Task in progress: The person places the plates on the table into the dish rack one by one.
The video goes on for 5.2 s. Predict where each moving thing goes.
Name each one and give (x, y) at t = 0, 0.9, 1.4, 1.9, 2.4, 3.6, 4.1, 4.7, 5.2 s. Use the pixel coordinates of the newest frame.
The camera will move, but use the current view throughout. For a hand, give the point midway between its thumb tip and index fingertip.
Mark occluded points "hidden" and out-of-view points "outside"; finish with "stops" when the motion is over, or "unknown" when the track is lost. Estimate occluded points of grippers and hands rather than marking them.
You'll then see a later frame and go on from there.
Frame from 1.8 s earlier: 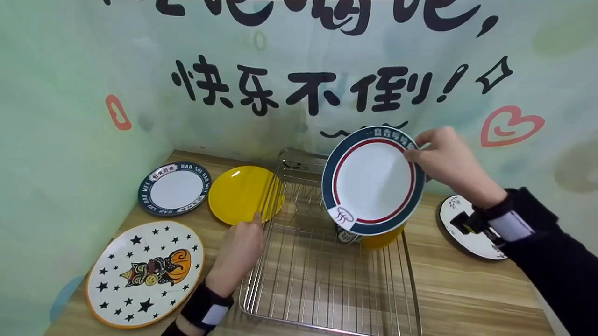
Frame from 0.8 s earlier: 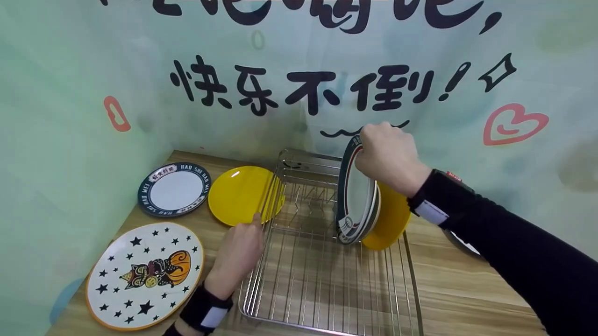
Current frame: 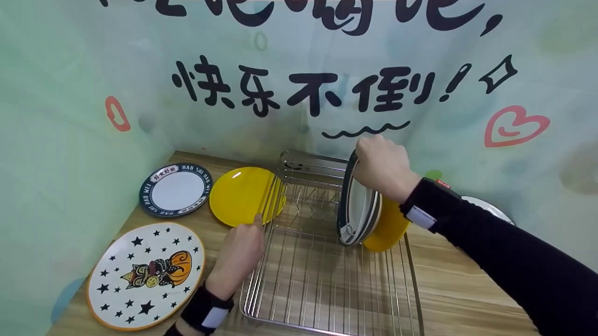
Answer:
white plate with teal rim and red ring: (357, 193) (351, 200) (351, 200) (345, 206) stops
right hand: (368, 157) (362, 163) (361, 163) (353, 172) (352, 173) (398, 167) (420, 235) (395, 246) (396, 248)

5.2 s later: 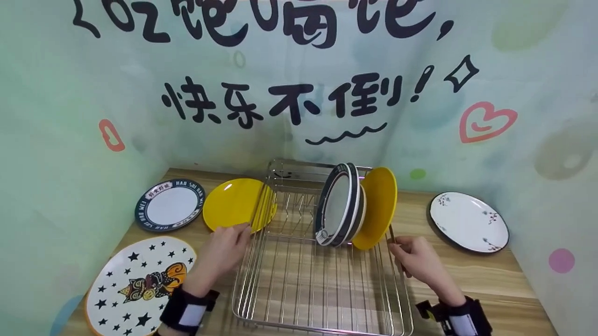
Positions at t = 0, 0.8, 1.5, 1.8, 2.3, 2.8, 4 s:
yellow plate: (239, 207) (239, 207) (239, 207) (239, 207) (238, 207) (232, 207) (221, 162)
left hand: (247, 227) (211, 213) (211, 218) (211, 219) (209, 218) (199, 207) (182, 171)

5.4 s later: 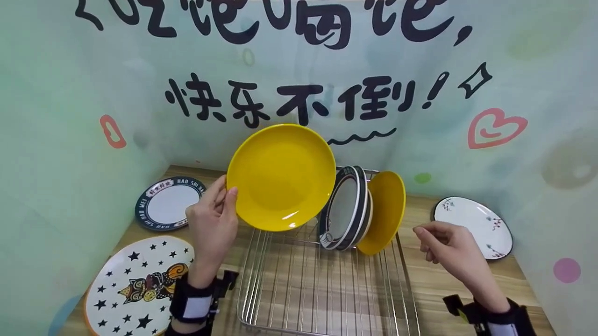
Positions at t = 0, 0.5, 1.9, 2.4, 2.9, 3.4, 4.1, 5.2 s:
yellow plate: (281, 177) (289, 183) (305, 194) (309, 200) (309, 207) (312, 209) (344, 204) (342, 185)
left hand: (233, 175) (238, 178) (253, 182) (257, 185) (259, 186) (263, 190) (256, 196) (258, 210)
right hand: (413, 225) (396, 200) (343, 187) (345, 183) (346, 190) (348, 186) (368, 163) (361, 151)

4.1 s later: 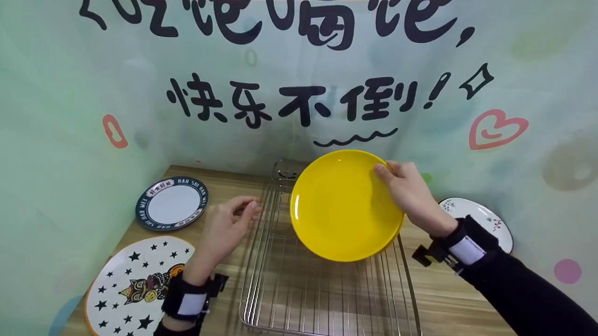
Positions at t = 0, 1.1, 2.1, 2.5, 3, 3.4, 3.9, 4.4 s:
yellow plate: (347, 205) (346, 186) (333, 196) (329, 200) (328, 205) (327, 207) (328, 208) (332, 208)
left hand: (258, 197) (260, 211) stops
right hand: (371, 164) (364, 152) (340, 166) (335, 170) (330, 176) (328, 178) (332, 179) (340, 163)

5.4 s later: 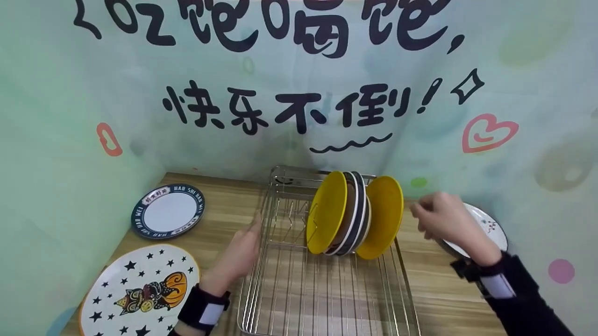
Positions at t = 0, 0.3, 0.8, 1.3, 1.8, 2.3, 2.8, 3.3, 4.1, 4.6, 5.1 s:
Halloween plate with cat, pumpkin and stars: (140, 295) (140, 295) (140, 295) (140, 295) (140, 295) (143, 298) (155, 294) (185, 276) (194, 274) stops
left hand: (255, 218) (256, 217) (257, 216) (257, 215) (201, 260) (206, 271) (214, 269) (235, 256) (177, 241) (146, 254) (146, 258)
right hand: (412, 208) (404, 244) (393, 241) (396, 246) stops

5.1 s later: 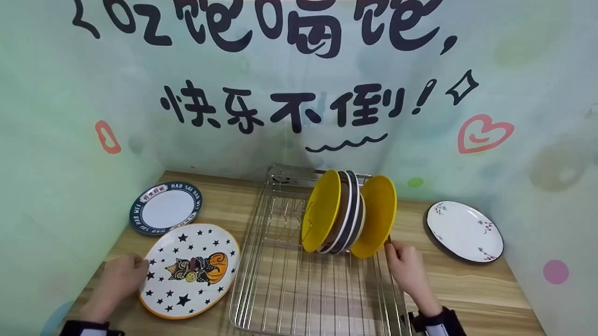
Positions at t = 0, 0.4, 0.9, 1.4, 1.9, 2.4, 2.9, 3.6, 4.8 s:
Halloween plate with cat, pumpkin and stars: (189, 271) (189, 271) (189, 270) (188, 270) (188, 268) (185, 255) (180, 233) (203, 213) (283, 221)
left hand: (142, 254) (144, 262) (143, 263) (142, 258) (140, 253) (131, 246) (127, 231) (144, 204) (231, 201)
right hand: (388, 245) (388, 245) (389, 245) (388, 245) (388, 245) (388, 246) (389, 245) (395, 230) (374, 211)

